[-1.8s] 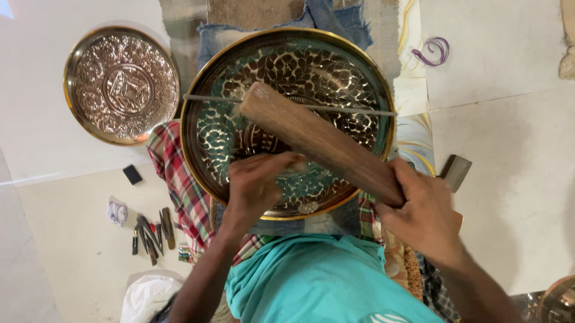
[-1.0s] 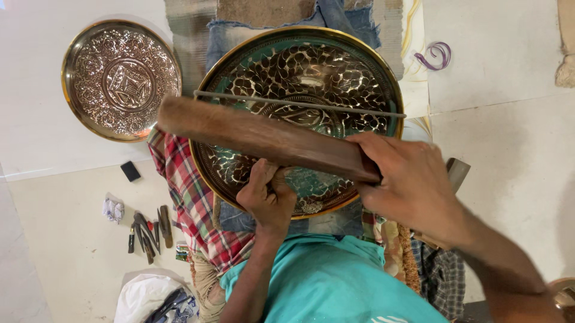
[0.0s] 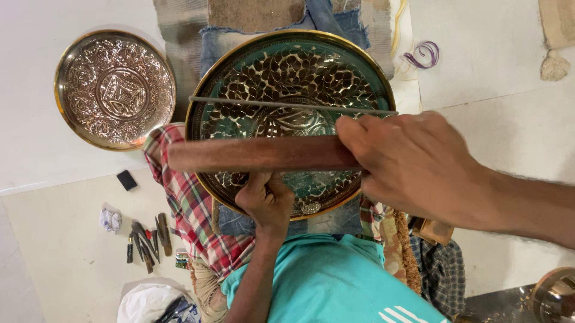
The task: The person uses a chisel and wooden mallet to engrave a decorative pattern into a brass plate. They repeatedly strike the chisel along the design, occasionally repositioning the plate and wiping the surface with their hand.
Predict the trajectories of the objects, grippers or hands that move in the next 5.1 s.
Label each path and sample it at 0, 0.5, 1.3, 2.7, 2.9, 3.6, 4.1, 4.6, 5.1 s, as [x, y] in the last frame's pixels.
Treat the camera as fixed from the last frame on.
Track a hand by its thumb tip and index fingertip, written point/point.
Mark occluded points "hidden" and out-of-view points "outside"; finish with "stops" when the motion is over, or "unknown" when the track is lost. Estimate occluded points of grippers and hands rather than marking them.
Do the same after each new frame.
wooden mallet: [270, 154] [266, 147] [260, 144] [309, 125] [304, 136] [264, 139] [265, 130] [282, 144] [308, 134]
small metal chisel: hidden hidden hidden [292, 158] [287, 165] [274, 169] [279, 164] [284, 161] [288, 157]
right hand: [370, 171]/[360, 139] [373, 168]/[361, 136] [363, 174]/[356, 137] [378, 189]/[381, 158] [380, 191]/[378, 158] [367, 175]/[358, 140] [359, 177]/[354, 137] [366, 189]/[366, 156] [370, 195]/[372, 164]

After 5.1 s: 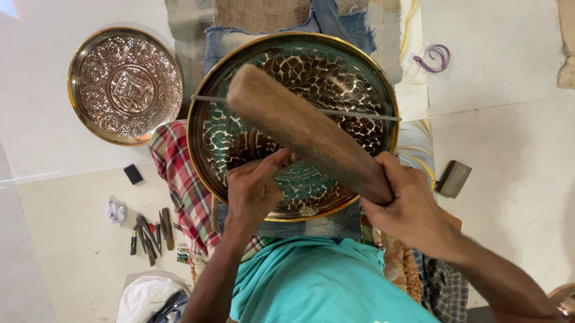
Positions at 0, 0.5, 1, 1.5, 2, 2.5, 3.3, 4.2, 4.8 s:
wooden mallet: [311, 135] [320, 147] [321, 148] [347, 151] [356, 161] [353, 168] [396, 153] [270, 116] [280, 92]
small metal chisel: [291, 158] [290, 162] [301, 163] [309, 165] [315, 169] [319, 170] [292, 153] [284, 159] [293, 147]
left hand: [266, 172]/[281, 154] [270, 177]/[288, 154] [270, 176]/[298, 153] [266, 176]/[299, 158] [269, 174]/[309, 159] [276, 176]/[310, 162] [273, 162]/[292, 139] [268, 161]/[279, 144] [269, 163]/[282, 141]
right hand: [371, 200]/[374, 168] [371, 203]/[380, 178] [368, 206]/[374, 178] [362, 209]/[370, 190] [359, 211]/[367, 197] [357, 219]/[370, 209] [355, 208]/[367, 198] [378, 176]/[376, 149] [366, 168]/[375, 140]

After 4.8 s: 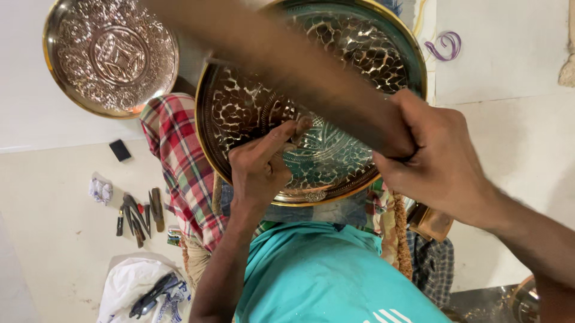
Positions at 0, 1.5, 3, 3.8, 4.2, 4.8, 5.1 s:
wooden mallet: [292, 67] [323, 76] [326, 125] [426, 160] [410, 147] [388, 107] [379, 86]
small metal chisel: [299, 129] [294, 129] [293, 137] [313, 118] [350, 119] [343, 123] [344, 119]
left hand: [272, 145]/[289, 123] [268, 141]/[286, 118] [267, 150]/[290, 131] [309, 137]/[315, 108] [315, 140]/[341, 108] [308, 142]/[335, 111] [309, 141]/[336, 112]
right hand: [378, 154]/[390, 126] [355, 162]/[365, 131] [389, 188]/[398, 159] [360, 217]/[368, 210] [364, 214]/[375, 201] [380, 188]/[394, 176] [399, 162]/[417, 149]

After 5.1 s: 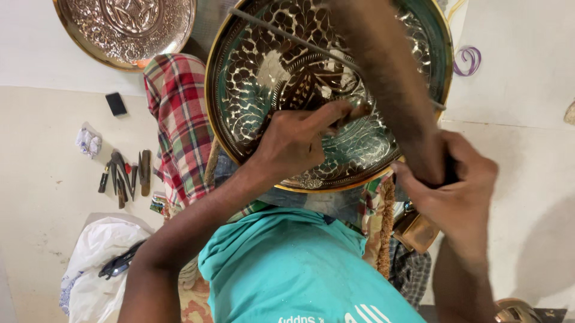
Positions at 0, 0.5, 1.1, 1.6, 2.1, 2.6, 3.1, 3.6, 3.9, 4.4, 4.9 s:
wooden mallet: [395, 85] [364, 80] [360, 89] [369, 81] [366, 90] [479, 71] [425, 63] [447, 63] [393, 66] [412, 87] [415, 171]
small metal chisel: [353, 113] [353, 115] [348, 120] [354, 120] [342, 117] [339, 114] [342, 114] [344, 113] [344, 113] [308, 103] [365, 116]
left hand: [313, 130]/[347, 105] [313, 133]/[347, 104] [315, 136]/[348, 105] [313, 135]/[350, 108] [307, 128]/[339, 102] [304, 127]/[331, 101] [303, 135]/[331, 104] [305, 130]/[333, 103] [304, 129]/[333, 99] [311, 113]/[303, 81] [323, 131]/[369, 105]
right hand: [399, 167]/[420, 156] [422, 161]/[440, 135] [423, 165]/[439, 140] [420, 164]/[436, 144] [410, 175]/[418, 152] [408, 140]/[429, 132] [410, 147]/[434, 124] [412, 147]/[434, 128] [405, 147]/[427, 124] [372, 174]/[387, 158] [364, 211]/[376, 203]

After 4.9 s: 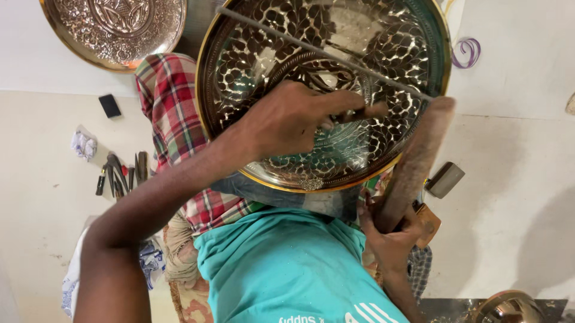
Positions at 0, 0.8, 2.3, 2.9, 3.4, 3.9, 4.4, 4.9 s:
wooden mallet: [414, 167] [459, 142] [438, 104] [436, 108] [483, 156] [432, 148] [492, 157] [460, 104]
small metal chisel: [362, 113] [370, 128] [374, 130] [373, 129] [374, 132] [381, 130] stops
left hand: [320, 129]/[366, 102] [327, 117]/[381, 111] [331, 118]/[387, 122] [334, 122]/[390, 126] [327, 119]/[386, 124] [332, 125]/[372, 120] stops
right hand: [363, 207]/[375, 199] [402, 190]/[415, 188] [384, 187]/[398, 178] [378, 181]/[395, 172] [376, 185]/[396, 181] [366, 197]/[383, 190] [394, 188]/[411, 184] [386, 183]/[402, 172]

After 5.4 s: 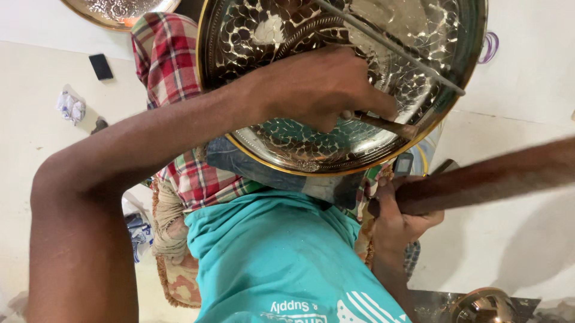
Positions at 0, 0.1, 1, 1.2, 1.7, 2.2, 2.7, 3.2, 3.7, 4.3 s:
wooden mallet: [490, 178] [456, 112] [475, 148] [484, 149] [407, 204] [454, 168] [454, 167] [434, 155] [424, 147] [502, 140]
small metal chisel: [385, 124] [382, 128] [377, 133] [397, 114] [160, 41] [158, 42] [145, 42] [138, 71] [150, 88] [197, 72]
large engraved brass plate: [341, 53] [341, 53] [341, 53] [341, 53] [330, 79] [335, 83] [331, 83] [331, 80] [324, 74] [330, 75]
left hand: [341, 111]/[391, 114] [339, 116]/[390, 120] [337, 116]/[393, 124] [338, 108]/[402, 102] [172, 39]/[168, 17] [159, 36]/[169, 23] [148, 34]/[157, 34] [130, 60]/[141, 59] [150, 91]/[153, 75] [216, 75]/[213, 56]
right hand: [384, 181]/[405, 176] [379, 184]/[396, 177] [369, 180]/[389, 171] [368, 177]/[386, 175] [352, 167]/[367, 157] [395, 152]/[399, 146] [394, 154]/[401, 149] [374, 149]/[385, 145] [364, 144]/[375, 141] [394, 141]/[405, 144]

